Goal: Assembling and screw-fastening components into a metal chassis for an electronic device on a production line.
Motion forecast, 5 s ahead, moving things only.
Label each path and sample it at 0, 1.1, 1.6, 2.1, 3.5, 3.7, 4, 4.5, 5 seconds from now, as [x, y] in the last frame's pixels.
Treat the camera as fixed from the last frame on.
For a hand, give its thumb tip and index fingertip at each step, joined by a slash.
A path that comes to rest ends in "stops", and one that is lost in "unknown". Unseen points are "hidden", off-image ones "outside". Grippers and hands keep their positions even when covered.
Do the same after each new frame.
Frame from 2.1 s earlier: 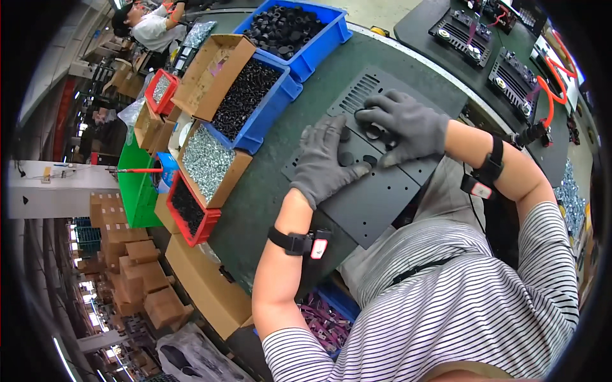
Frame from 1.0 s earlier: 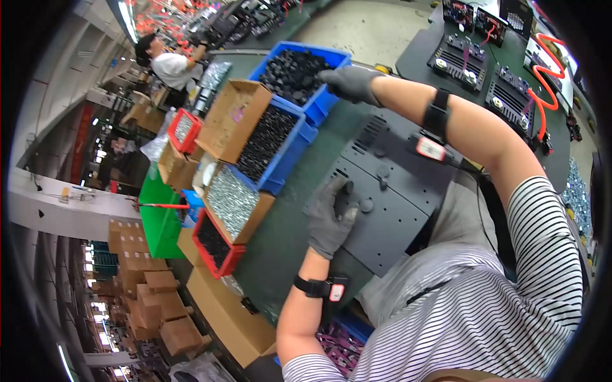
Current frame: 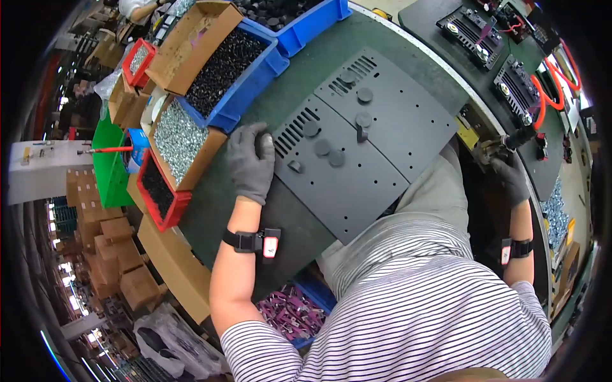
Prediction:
pneumatic screwdriver: [499, 146] [475, 37] [469, 40] [479, 53] [442, 24] [445, 24] [485, 31] [504, 101] [512, 153]
left hand: [268, 137]/[263, 126] [299, 182]/[281, 161] [301, 181]/[284, 173] [211, 186]/[202, 179] [149, 158]/[150, 148] [147, 160]/[147, 150] [160, 177]/[164, 166] [362, 159]/[383, 186] [367, 161]/[389, 184]
right hand: [496, 165]/[496, 139] [454, 40]/[456, 20] [446, 49]/[445, 30] [464, 51]/[466, 33] [429, 57]/[434, 25] [428, 55]/[434, 28] [455, 40]/[465, 27] [471, 155]/[447, 46] [447, 200]/[466, 83]

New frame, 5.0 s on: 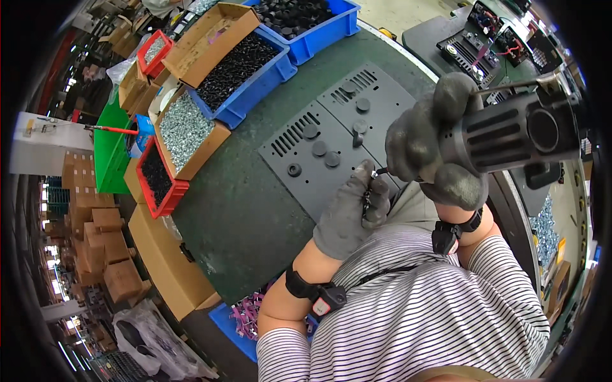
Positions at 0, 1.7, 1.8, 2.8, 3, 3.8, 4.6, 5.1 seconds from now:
pneumatic screwdriver: [488, 138] [305, 33] [303, 37] [362, 52] [386, 96] [420, 149] [399, 84] [275, 59]
round black rubber foot: [294, 170] [294, 170] [294, 170] [294, 170] [294, 170] [294, 170] [294, 172] [277, 154]
round black rubber foot: [310, 132] [320, 116] stops
handful of small silver screws: [368, 196] hidden hidden [270, 170] [297, 198] [313, 206] hidden hidden
left hand: [361, 164]/[380, 186] [327, 120]/[317, 113] [327, 121]/[317, 114] [268, 153]/[271, 142] [286, 178]/[295, 169] [301, 187]/[317, 180] [301, 176]/[293, 162] [284, 157]/[277, 143]
right hand: [431, 183]/[446, 82] [288, 69]/[290, 52] [285, 73]/[288, 56] [333, 73]/[311, 31] [372, 117]/[350, 36] [405, 182]/[422, 85] [379, 97]/[368, 34] [248, 95]/[243, 64]

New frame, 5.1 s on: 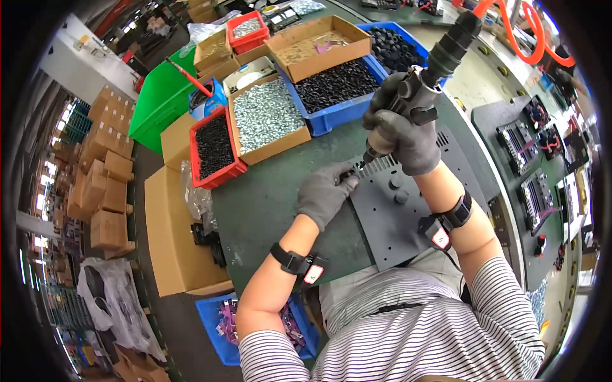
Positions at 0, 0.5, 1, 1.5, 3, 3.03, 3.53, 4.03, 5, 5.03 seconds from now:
pneumatic screwdriver: [411, 100] [364, 103] [397, 99] [502, 169] [519, 158] [518, 156] [505, 128] [452, 95] [479, 97] [489, 106]
round black rubber foot: [396, 182] [396, 182] [396, 182] [396, 182] [389, 176] [389, 173] [392, 151] [411, 152] stops
handful of small silver screws: hidden hidden [321, 181] [359, 216] hidden hidden hidden hidden [356, 183] [358, 184]
left hand: [354, 179]/[350, 165] [358, 177]/[352, 169] [320, 161]/[326, 158] [361, 193]/[371, 183] [389, 178]/[382, 170] [389, 175]/[381, 167] [392, 159]/[382, 145] [410, 155]/[402, 146] [357, 160]/[365, 156] [358, 162]/[367, 159]
right hand: [379, 116]/[381, 89] [344, 127]/[341, 102] [372, 124]/[366, 86] [484, 187]/[488, 132] [514, 161]/[512, 130] [514, 161]/[511, 130] [491, 128]/[491, 106] [427, 98]/[431, 82] [451, 105]/[452, 78] [468, 111]/[469, 82]

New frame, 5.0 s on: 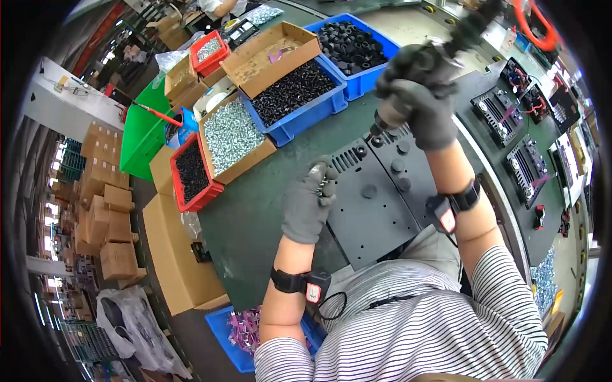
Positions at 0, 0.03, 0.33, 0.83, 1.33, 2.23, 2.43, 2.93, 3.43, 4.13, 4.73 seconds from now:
pneumatic screwdriver: [426, 74] [435, 82] [478, 130] [504, 140] [512, 123] [445, 61] [423, 57] [457, 70] [462, 74] [442, 65] [416, 62]
round black rubber foot: [397, 130] [397, 130] [397, 130] [397, 130] [390, 128] [413, 124] [413, 122] [415, 123] [416, 122] stops
handful of small silver screws: [321, 186] [323, 187] [349, 197] hidden hidden hidden hidden hidden hidden hidden hidden
left hand: [317, 165]/[327, 158] [319, 166]/[329, 160] [343, 172]/[360, 169] [383, 176]/[400, 176] [390, 128]/[381, 125] [411, 127]/[409, 120] [411, 129]/[409, 121] [414, 132]/[411, 126] [413, 129]/[412, 121] [413, 128]/[410, 122] [409, 129]/[403, 121]
right hand: [393, 91]/[392, 61] [410, 94]/[408, 61] [467, 151]/[464, 95] [506, 143]/[498, 115] [503, 124]/[501, 100] [424, 69]/[426, 53] [408, 73]/[411, 54] [432, 76]/[437, 63] [442, 79]/[445, 66] [421, 76]/[420, 67] [401, 82]/[405, 73]

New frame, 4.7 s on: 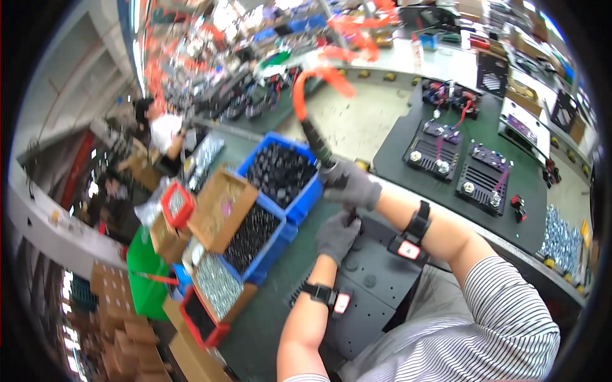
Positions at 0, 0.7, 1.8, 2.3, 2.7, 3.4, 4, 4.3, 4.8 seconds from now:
pneumatic screwdriver: [330, 170] [419, 218] [417, 298] [454, 219] [483, 213] [468, 198] [439, 198] [431, 197] [441, 271]
round black rubber foot: [353, 248] [353, 248] [353, 248] [353, 248] [385, 253] [423, 252] stops
handful of small silver screws: hidden [290, 286] hidden hidden hidden hidden [367, 264] [337, 290] [366, 317]
left hand: [358, 221]/[351, 215] [286, 268]/[296, 262] [347, 312]/[361, 302] [356, 267]/[356, 258] [385, 253]/[380, 252] [424, 254]/[418, 249] [366, 243]/[372, 234] [331, 271]/[338, 261] [360, 297]/[375, 301]
right hand: [324, 197]/[325, 186] [395, 255]/[393, 224] [415, 325]/[415, 284] [463, 210]/[450, 186] [488, 216]/[474, 185] [451, 216]/[445, 182] [422, 224]/[415, 208] [410, 228]/[401, 200] [424, 294]/[424, 247]

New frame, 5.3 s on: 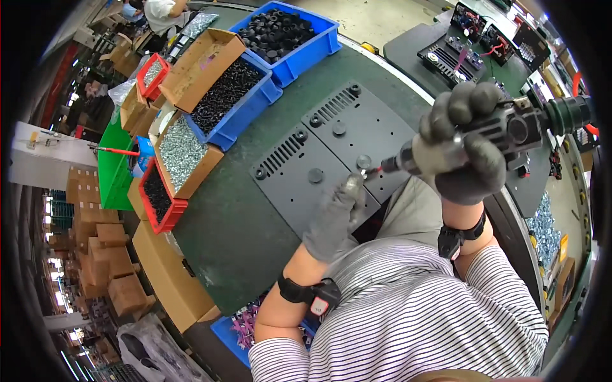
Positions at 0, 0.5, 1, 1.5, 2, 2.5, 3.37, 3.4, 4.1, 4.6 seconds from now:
pneumatic screwdriver: [483, 137] [481, 130] [456, 134] [424, 132] [450, 121] [424, 141] [435, 134] [436, 130] [442, 142] [426, 158]
round black rubber foot: [316, 176] [316, 176] [316, 176] [316, 176] [316, 176] [316, 176] [316, 176] [316, 176] [317, 172] [368, 203]
round black rubber foot: [363, 162] [376, 185] [381, 190] [382, 193] [381, 190] [381, 190] [381, 190] [381, 190] hidden hidden
handful of small silver screws: hidden hidden hidden hidden [305, 178] [312, 207] hidden hidden hidden hidden
left hand: [359, 180]/[364, 178] [377, 186]/[373, 178] [386, 195]/[380, 181] [386, 196]/[375, 191] [297, 154]/[312, 147] [306, 182]/[322, 173] [321, 191]/[343, 185] [323, 193]/[345, 185] [320, 173]/[310, 165] [369, 210]/[364, 195]
right hand: [480, 146]/[479, 100] [467, 145]/[458, 95] [422, 158]/[422, 112] [389, 168]/[386, 152] [416, 165]/[406, 116] [395, 169]/[397, 100] [437, 145]/[426, 90] [444, 137]/[429, 89] [433, 155]/[421, 100] [390, 183]/[389, 137]

